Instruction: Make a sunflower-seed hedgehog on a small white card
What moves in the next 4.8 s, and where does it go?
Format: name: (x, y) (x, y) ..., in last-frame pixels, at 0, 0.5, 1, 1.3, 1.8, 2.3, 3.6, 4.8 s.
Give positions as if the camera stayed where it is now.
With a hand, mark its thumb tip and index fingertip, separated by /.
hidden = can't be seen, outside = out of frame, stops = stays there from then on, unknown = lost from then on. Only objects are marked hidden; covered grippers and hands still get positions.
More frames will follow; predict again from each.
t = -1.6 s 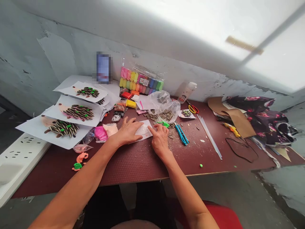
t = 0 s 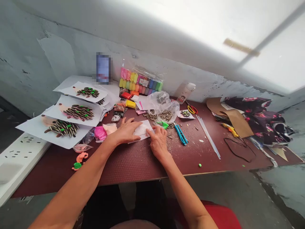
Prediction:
left hand: (139, 138)/(142, 124) (140, 137)/(143, 124) (139, 138)/(143, 125) (133, 120)/(138, 116) (124, 112)/(131, 110) (124, 114)/(129, 113) (126, 123)/(128, 124) (128, 120)/(131, 122)
right hand: (152, 135)/(145, 130) (153, 136)/(145, 132) (148, 135)/(141, 132) (149, 138)/(140, 135) (148, 144)/(144, 145) (136, 152)/(134, 154) (151, 123)/(147, 123) (150, 116)/(148, 117)

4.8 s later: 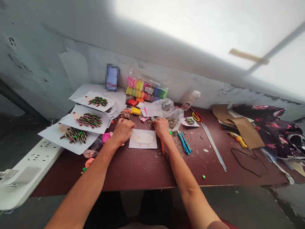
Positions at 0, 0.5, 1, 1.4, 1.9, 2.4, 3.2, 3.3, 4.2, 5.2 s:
small clear bag of brown clay: (126, 114) (126, 114) (126, 114) (126, 114) (127, 112) (137, 115) (142, 124) (143, 125) (142, 126) (143, 129)
left hand: (132, 127)/(136, 129) (131, 127)/(135, 129) (129, 123)/(133, 122) (125, 121)/(130, 117) (128, 117)/(128, 114) (136, 111)/(137, 112) (144, 122)/(141, 119) (143, 122)/(140, 119) (141, 122)/(138, 121) (143, 124)/(143, 127)
right hand: (154, 123)/(153, 124) (154, 124)/(153, 123) (155, 123)/(153, 124) (153, 123)/(152, 125) (153, 122)/(151, 120) (150, 122)/(148, 122) (146, 125)/(149, 128) (146, 124)/(148, 127) (143, 126)/(146, 128) (141, 125)/(145, 127)

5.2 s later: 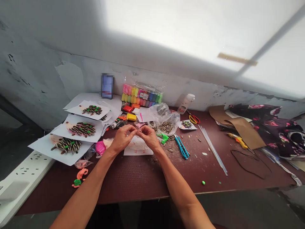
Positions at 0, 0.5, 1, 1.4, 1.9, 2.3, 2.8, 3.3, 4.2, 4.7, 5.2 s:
small clear bag of brown clay: (137, 135) (136, 135) (136, 131) (136, 132) (135, 131) (135, 132) (135, 132) (134, 134) (132, 138) stops
left hand: (138, 130)/(137, 133) (136, 130)/(135, 134) (135, 127)/(134, 125) (136, 128)/(135, 129) (134, 129)/(134, 126) (136, 130)/(134, 129) (136, 131)/(135, 127) (137, 131)/(135, 131) (138, 130)/(133, 137) (138, 130)/(133, 138) (136, 130)/(133, 133)
right hand: (135, 131)/(139, 133) (136, 131)/(139, 134) (140, 128)/(139, 128) (139, 128)/(142, 131) (140, 132)/(140, 131) (137, 131)/(135, 131) (136, 132)/(136, 132) (136, 131)/(135, 130) (134, 134)/(132, 135) (133, 134)/(132, 134) (138, 132)/(136, 133)

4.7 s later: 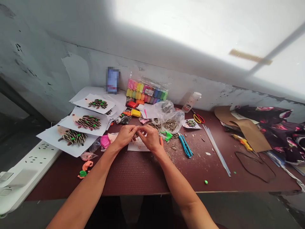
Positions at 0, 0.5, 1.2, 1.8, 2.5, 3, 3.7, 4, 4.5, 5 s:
small clear bag of brown clay: (136, 135) (136, 133) (130, 139) (130, 138) (127, 139) (127, 139) (126, 138) (127, 139) (125, 138) (121, 143)
tiny ball of brown clay: hidden hidden (141, 123) (142, 124) (142, 125) (143, 125) (140, 127) (138, 128) (137, 130) (132, 136)
left hand: (143, 126)/(137, 135) (141, 126)/(138, 129) (143, 127)/(137, 133) (142, 128)/(138, 132) (140, 126)/(138, 128) (139, 124)/(134, 130) (139, 125)/(135, 128) (140, 125)/(136, 131) (134, 125)/(133, 129) (127, 133)/(132, 132)
right hand: (137, 130)/(137, 130) (142, 129)/(140, 129) (141, 125)/(142, 123) (137, 129)/(141, 128) (142, 123)/(142, 126) (143, 123)/(142, 127) (140, 126)/(140, 128) (138, 128)/(138, 129) (137, 130)/(136, 130) (132, 136)/(130, 137)

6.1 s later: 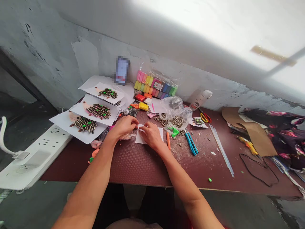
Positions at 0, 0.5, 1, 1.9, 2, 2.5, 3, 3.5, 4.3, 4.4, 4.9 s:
small clear bag of brown clay: (129, 135) (129, 136) (130, 136) (130, 135) (132, 134) (135, 119) (139, 116) (147, 117) stops
small clear bag of black clay: (132, 113) (132, 113) (132, 113) (132, 113) (132, 113) (132, 112) (132, 112) (133, 112) (141, 114) (143, 116) (144, 119)
left hand: (135, 125)/(139, 126) (135, 126)/(139, 126) (136, 125)/(141, 126) (136, 125)/(140, 125) (137, 121)/(140, 122) (128, 117)/(134, 113) (131, 114)/(137, 111) (132, 119)/(138, 117) (137, 114)/(137, 110) (140, 116)/(140, 112) (144, 118)/(144, 116)
right hand: (141, 130)/(137, 129) (141, 132)/(137, 132) (142, 131)/(137, 130) (151, 127)/(146, 125) (153, 125)/(148, 124) (154, 122)/(152, 125) (149, 124)/(146, 121) (150, 117)/(152, 115) (150, 118)/(147, 115) (150, 116)/(147, 115) (150, 118)/(148, 123)

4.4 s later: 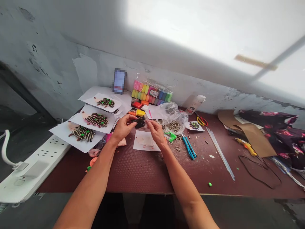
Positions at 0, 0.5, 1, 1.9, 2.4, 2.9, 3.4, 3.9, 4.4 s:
small clear bag of black clay: (140, 123) (140, 126) (140, 126) (139, 132) (140, 134) (138, 131) (134, 125) (131, 124) hidden
left hand: (137, 122)/(137, 119) (141, 124)/(140, 122) (143, 125)/(142, 123) (144, 127)/(142, 130) (147, 129)/(142, 133) (145, 125)/(141, 129) (139, 123)/(137, 124) (131, 121)/(134, 118) (148, 130)/(146, 131)
right hand: (147, 122)/(143, 122) (146, 124)/(145, 128) (145, 126)/(147, 129) (143, 129)/(141, 127) (144, 131)/(141, 131) (145, 132)/(144, 126) (149, 128)/(146, 130) (143, 129)/(143, 130) (141, 129)/(145, 120)

